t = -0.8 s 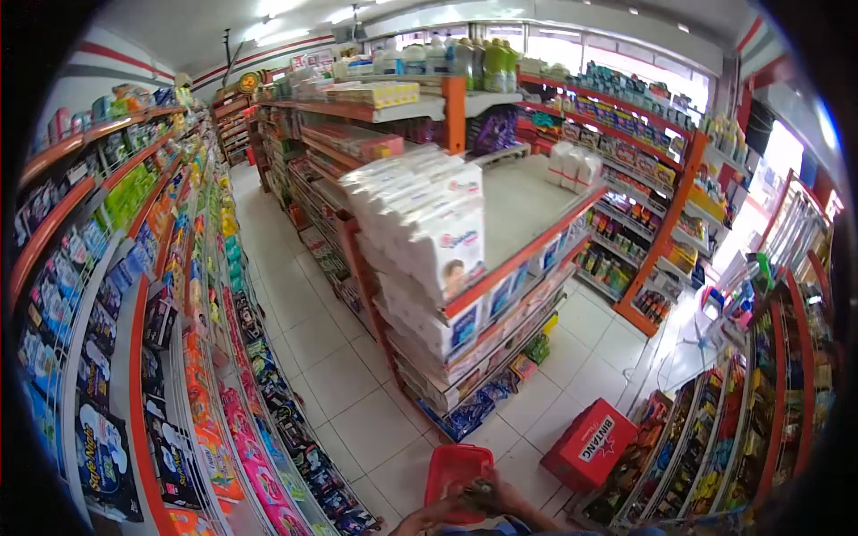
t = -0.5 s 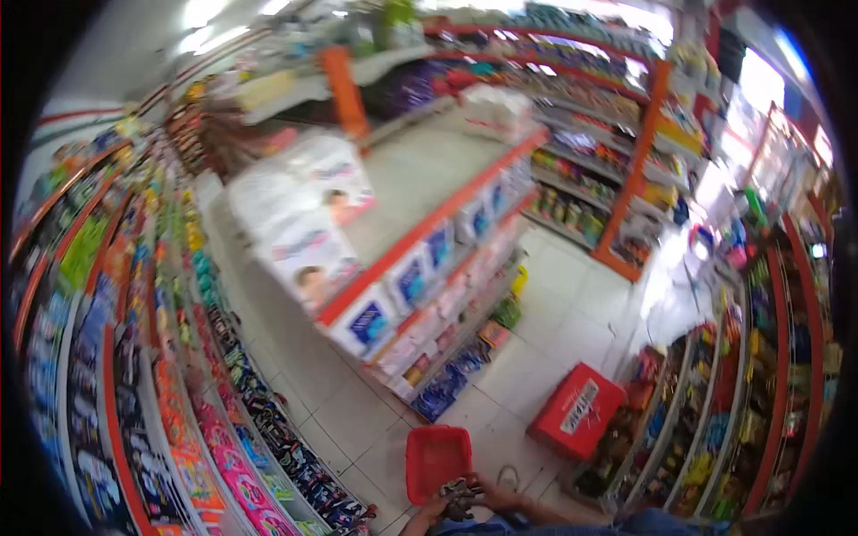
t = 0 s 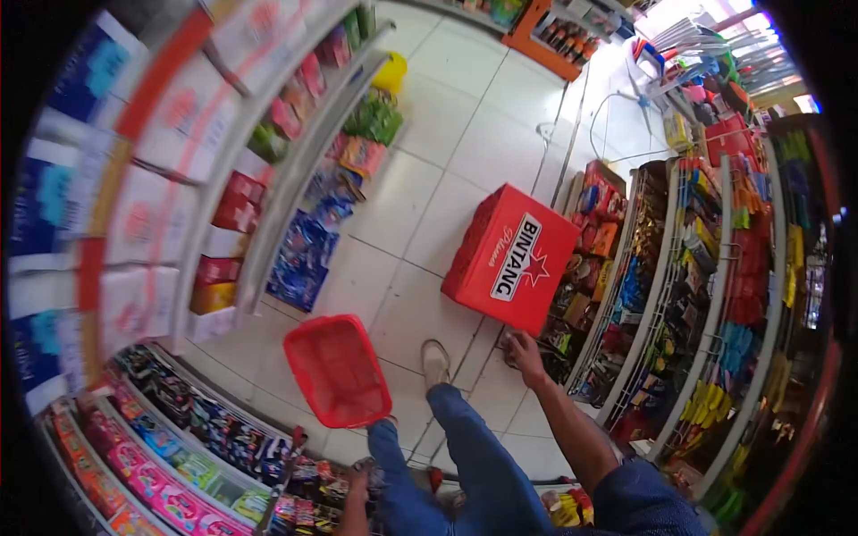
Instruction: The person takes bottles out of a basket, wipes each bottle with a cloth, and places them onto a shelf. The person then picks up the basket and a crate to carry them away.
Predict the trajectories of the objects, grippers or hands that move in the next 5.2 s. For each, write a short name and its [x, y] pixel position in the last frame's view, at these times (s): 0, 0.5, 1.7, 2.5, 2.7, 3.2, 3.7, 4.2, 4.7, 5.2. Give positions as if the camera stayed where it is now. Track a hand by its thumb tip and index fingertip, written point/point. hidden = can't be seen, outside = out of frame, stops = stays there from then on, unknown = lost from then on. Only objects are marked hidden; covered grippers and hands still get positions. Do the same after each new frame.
red plastic basket: [337, 371] [336, 367] [347, 380] [334, 396] [323, 407] [299, 449] [298, 475] [275, 502] [234, 493] [167, 476]
red Bintang crate: [511, 260] [503, 261] [481, 304] [476, 300] [459, 291] [437, 311] [393, 357] [348, 394] [316, 384] [240, 367]
dark patterned cloth: [367, 473] [384, 433] [381, 458] [370, 467] [372, 474] [382, 487] [396, 502] hidden hidden hidden
left hand: [370, 461]/[369, 460] [369, 418]/[383, 425] [363, 442]/[379, 444] [350, 453]/[366, 452] [348, 458]/[365, 455] [354, 484]/[363, 478] [365, 501]/[371, 492] outside/[366, 533] outside [258, 532]/[263, 533]
right hand: [506, 334]/[504, 336] [492, 252]/[496, 234] [501, 255]/[513, 249] [519, 294]/[508, 296] [500, 293]/[492, 290] [463, 325]/[464, 329] [395, 368]/[406, 370] [333, 404]/[346, 399] [275, 412]/[292, 414] [208, 397]/[222, 398]

